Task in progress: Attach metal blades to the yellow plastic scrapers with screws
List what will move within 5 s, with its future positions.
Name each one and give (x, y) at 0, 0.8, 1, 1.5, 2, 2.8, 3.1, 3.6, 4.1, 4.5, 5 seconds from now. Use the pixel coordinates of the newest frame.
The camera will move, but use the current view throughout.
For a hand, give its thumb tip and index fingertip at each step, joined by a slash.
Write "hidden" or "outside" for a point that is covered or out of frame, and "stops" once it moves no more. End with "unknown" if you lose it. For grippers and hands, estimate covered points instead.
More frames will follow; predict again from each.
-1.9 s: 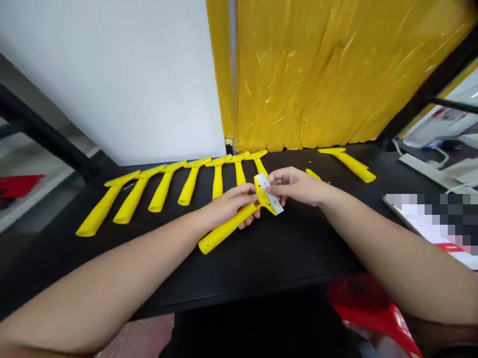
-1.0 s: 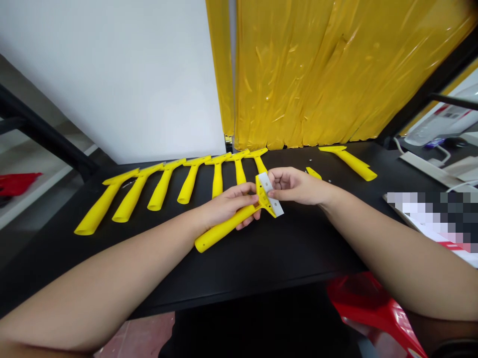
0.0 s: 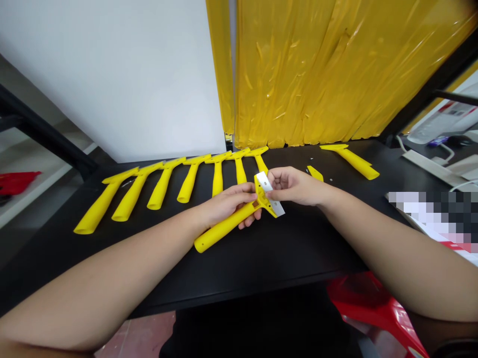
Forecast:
metal scraper blade: (271, 195) (268, 195) (267, 192) (268, 192) (268, 191) (268, 191) (270, 195) (274, 203) (273, 206) (279, 208) (279, 208)
yellow plastic clamp plate: (315, 173) (315, 173) (315, 173) (315, 173) (316, 177) (278, 167) (265, 180) (264, 188) (264, 191) (264, 194) (263, 195)
right hand: (263, 202)/(271, 192) (259, 194)/(263, 190) (271, 175)/(276, 176) (319, 172)/(321, 169) (314, 176)/(315, 171) (291, 162)/(299, 152) (265, 183)/(283, 181) (264, 194)/(269, 184) (259, 192)/(270, 187) (262, 191)/(269, 189) (260, 197)/(266, 191)

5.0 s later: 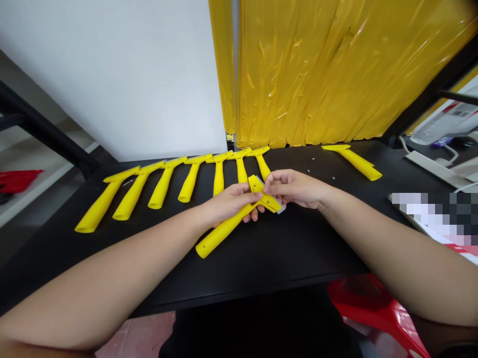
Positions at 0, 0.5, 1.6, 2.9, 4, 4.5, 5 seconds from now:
metal scraper blade: (280, 208) (279, 210) (264, 186) (265, 186) (271, 199) stops
left hand: (265, 195)/(265, 199) (264, 198)/(265, 200) (265, 198)/(267, 203) (259, 201)/(264, 200) (259, 198)/(264, 202) (253, 198)/(267, 207) (256, 201)/(267, 210)

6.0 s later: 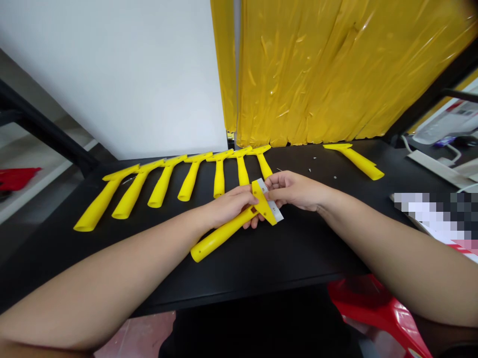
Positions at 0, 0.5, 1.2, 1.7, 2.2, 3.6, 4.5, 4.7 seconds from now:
left hand: (260, 203)/(268, 208) (260, 204)/(266, 204) (257, 195)/(264, 206) (257, 194)/(263, 203) (259, 193)/(264, 205) (263, 197)/(265, 201) stops

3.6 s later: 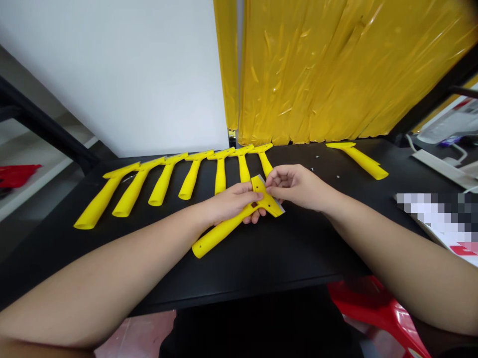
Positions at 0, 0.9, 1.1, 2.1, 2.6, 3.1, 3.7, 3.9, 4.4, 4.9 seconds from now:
right hand: (264, 195)/(268, 189) (260, 198)/(269, 197) (261, 197)/(270, 198) (263, 195)/(271, 196) (263, 194)/(271, 195) (264, 193)/(271, 195) (264, 193)/(272, 195) (261, 198)/(268, 200) (261, 202)/(267, 207) (273, 193)/(280, 194)

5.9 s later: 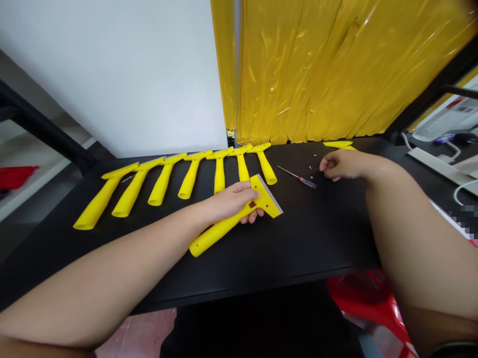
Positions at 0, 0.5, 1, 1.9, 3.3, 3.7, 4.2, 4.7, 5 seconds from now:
yellow plastic scraper handle: (227, 224) (227, 224) (228, 227) (229, 229) (227, 225) (227, 225) (227, 225) (228, 223) (235, 233)
metal scraper blade: (270, 194) (271, 194) (274, 199) (276, 205) (273, 197) (272, 196) (272, 196) (273, 195) (284, 215)
yellow plastic clamp plate: (265, 196) (266, 197) (267, 200) (269, 203) (267, 199) (266, 198) (266, 198) (267, 197) (275, 216)
small metal screw: (323, 172) (323, 173) (270, 185) (264, 187) (260, 190) (259, 189) (259, 189) (260, 187) (269, 202)
left hand: (260, 195)/(265, 204) (261, 196)/(262, 204) (265, 200)/(267, 206) (266, 203)/(270, 206) (264, 199)/(264, 205) (262, 196)/(265, 204) (263, 197)/(264, 205) (262, 194)/(263, 204) (275, 214)/(274, 218)
right hand: (329, 177)/(323, 172) (325, 179)/(324, 177) (272, 192)/(275, 191) (263, 193)/(268, 181) (314, 176)/(309, 175) (316, 182)/(314, 183) (315, 180)/(313, 181) (315, 168)/(311, 166) (314, 170)/(311, 170)

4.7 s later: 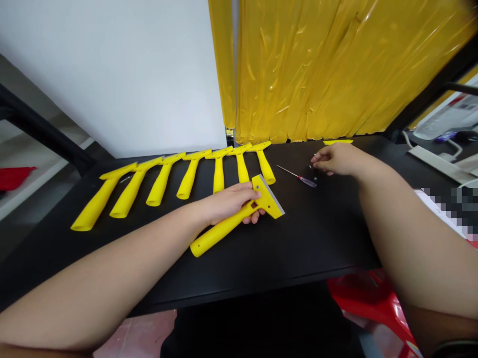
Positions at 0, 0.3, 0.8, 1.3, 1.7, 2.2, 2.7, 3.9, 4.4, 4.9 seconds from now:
yellow plastic scraper handle: (228, 224) (234, 233) (238, 214) (235, 210) (235, 211) (238, 214) (242, 216) (243, 214) (233, 204) (233, 201)
metal scraper blade: (273, 195) (284, 215) (280, 193) (270, 173) (260, 165) (261, 166) (259, 166) (274, 173) (245, 152) (238, 148)
yellow plastic clamp plate: (267, 197) (275, 216) (272, 195) (264, 180) (255, 172) (256, 174) (255, 174) (268, 181) (242, 159) (236, 157)
small screwdriver: (301, 178) (301, 178) (301, 178) hidden hidden hidden hidden hidden (296, 171) (284, 162)
small metal screw: (259, 187) (269, 202) (264, 182) hidden hidden hidden hidden hidden hidden hidden
small metal screw: (310, 166) (310, 166) (301, 159) (275, 174) (266, 177) (265, 177) (262, 172) hidden hidden hidden
left hand: (262, 194)/(263, 204) (275, 214)/(274, 218) (264, 191)/(259, 177) (259, 174)/(258, 171) (255, 175)/(258, 176) (256, 174)/(260, 176) (253, 174)/(257, 174) (261, 176)/(259, 174) (240, 171)/(247, 168) (234, 169)/(242, 164)
right hand: (315, 167)/(311, 165) (314, 169)/(311, 169) (299, 160)/(302, 159) (272, 177)/(279, 172) (264, 185)/(272, 179) (261, 185)/(270, 179) (261, 175)/(263, 174) (272, 168)/(277, 181) (301, 171)/(299, 173) (283, 170)/(286, 167)

